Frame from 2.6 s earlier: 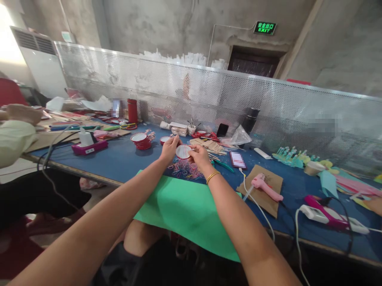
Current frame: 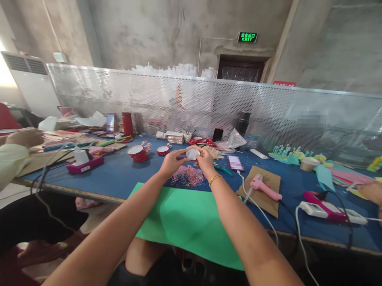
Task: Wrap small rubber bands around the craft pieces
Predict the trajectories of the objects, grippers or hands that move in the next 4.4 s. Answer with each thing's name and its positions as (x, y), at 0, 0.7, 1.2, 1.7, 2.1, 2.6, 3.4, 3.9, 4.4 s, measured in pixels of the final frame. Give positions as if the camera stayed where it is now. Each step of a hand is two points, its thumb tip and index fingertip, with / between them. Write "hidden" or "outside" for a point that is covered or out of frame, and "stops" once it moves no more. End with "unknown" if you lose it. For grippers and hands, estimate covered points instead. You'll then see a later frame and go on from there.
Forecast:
red-rimmed white craft disc: (193, 154) (187, 158) (186, 154) (182, 158) (184, 155) (199, 149) (192, 158) (183, 161) (178, 161)
left hand: (190, 158)/(190, 149) (185, 154)/(185, 151) (188, 156)/(185, 148) (187, 154)/(182, 153) (179, 147)/(182, 150) (189, 161)/(189, 158) (180, 151)/(179, 156) (183, 164)/(182, 162) (177, 160)/(176, 162)
right hand: (197, 156)/(196, 149) (193, 157)/(189, 152) (186, 162)/(187, 149) (183, 166)/(183, 152) (185, 162)/(188, 150) (197, 154)/(203, 149) (190, 163)/(194, 157) (200, 155)/(200, 153) (210, 160)/(207, 162)

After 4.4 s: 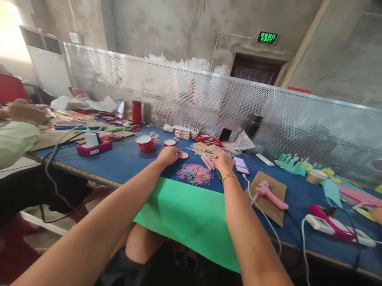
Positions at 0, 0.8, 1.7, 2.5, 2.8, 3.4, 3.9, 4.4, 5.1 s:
thin wooden stick: hidden hidden hidden hidden hidden (196, 148) (180, 141) stops
left hand: (182, 155)/(182, 156) (183, 144)/(181, 146) (203, 143)/(204, 143) unknown
right hand: (215, 159)/(213, 161) (213, 155)/(212, 158) (203, 154)/(203, 159) (204, 150)/(204, 153) (211, 151)/(210, 155) (206, 152)/(205, 151) (215, 151)/(212, 152) stops

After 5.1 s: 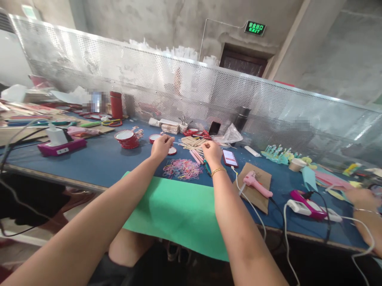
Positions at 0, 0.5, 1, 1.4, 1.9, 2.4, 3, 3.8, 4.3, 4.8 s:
thin wooden stick: (167, 136) (167, 138) (188, 150) (183, 152) (180, 147) (180, 148) (175, 144) (169, 136) (164, 134) (166, 137)
left hand: (173, 138)/(172, 143) (174, 138)/(175, 145) (187, 150)/(188, 147) (185, 151)/(184, 153) (181, 148)/(180, 152) (182, 148)/(180, 153) (176, 142)/(176, 146) (170, 138)/(173, 141) (166, 134)/(169, 136) (167, 138)/(170, 140)
right hand: (204, 145)/(202, 147) (201, 140)/(198, 141) (194, 147)/(192, 145) (200, 143)/(198, 142) (205, 146)/(203, 148) (210, 148)/(208, 149) (209, 151)/(206, 152) (186, 146)/(183, 148) (186, 146)/(186, 147) (204, 151)/(209, 157)

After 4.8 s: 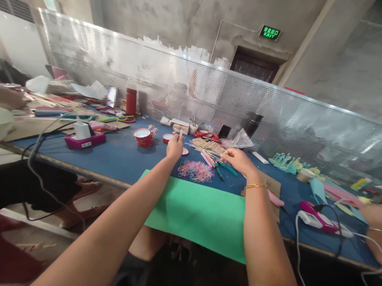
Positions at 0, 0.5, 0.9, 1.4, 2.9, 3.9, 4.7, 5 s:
thin wooden stick: (180, 137) (188, 138) (191, 141) (192, 147) (194, 150) (191, 137) (200, 149) hidden
pink pen-shaped tool: (209, 160) (209, 160) (209, 160) (209, 160) (209, 160) (210, 154) (218, 149) (221, 147)
left hand: (181, 137)/(184, 140) (187, 141)/(189, 142) (190, 143)/(192, 144) (193, 147)/(193, 148) (191, 156)/(198, 139) (187, 142)/(190, 143) (203, 150)/(201, 155) (207, 149)/(203, 154)
right hand: (220, 154)/(223, 160) (223, 142)/(220, 147) (215, 148)/(216, 153) (217, 158)/(216, 159) (218, 157)/(216, 158) (211, 152)/(211, 153) (210, 144)/(208, 149) (213, 144)/(209, 147)

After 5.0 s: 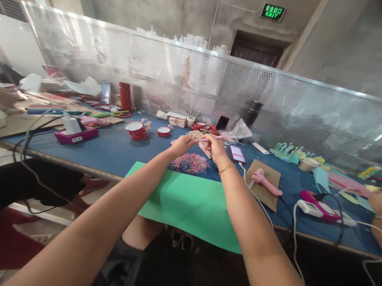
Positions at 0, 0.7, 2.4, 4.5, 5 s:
right hand: (206, 135)/(202, 139) (200, 139)/(204, 133) (205, 140)/(204, 136) (209, 128)/(207, 138) (216, 126)/(208, 138)

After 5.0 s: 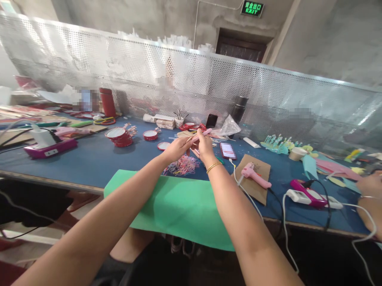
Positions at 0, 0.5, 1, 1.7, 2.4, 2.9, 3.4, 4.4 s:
thin wooden stick: hidden hidden hidden (180, 137) (185, 141) (187, 143) (183, 149) (184, 148)
pink pen-shaped tool: (205, 133) (203, 134) (201, 135) (198, 137) (200, 135) (203, 136) (204, 139) (202, 141)
left hand: (196, 141)/(196, 147) (200, 136)/(195, 145) (174, 126)/(176, 135) (181, 129)/(179, 138) (189, 140)/(185, 148) (191, 147)/(187, 150) (189, 142)/(185, 148) (189, 143)/(186, 150)

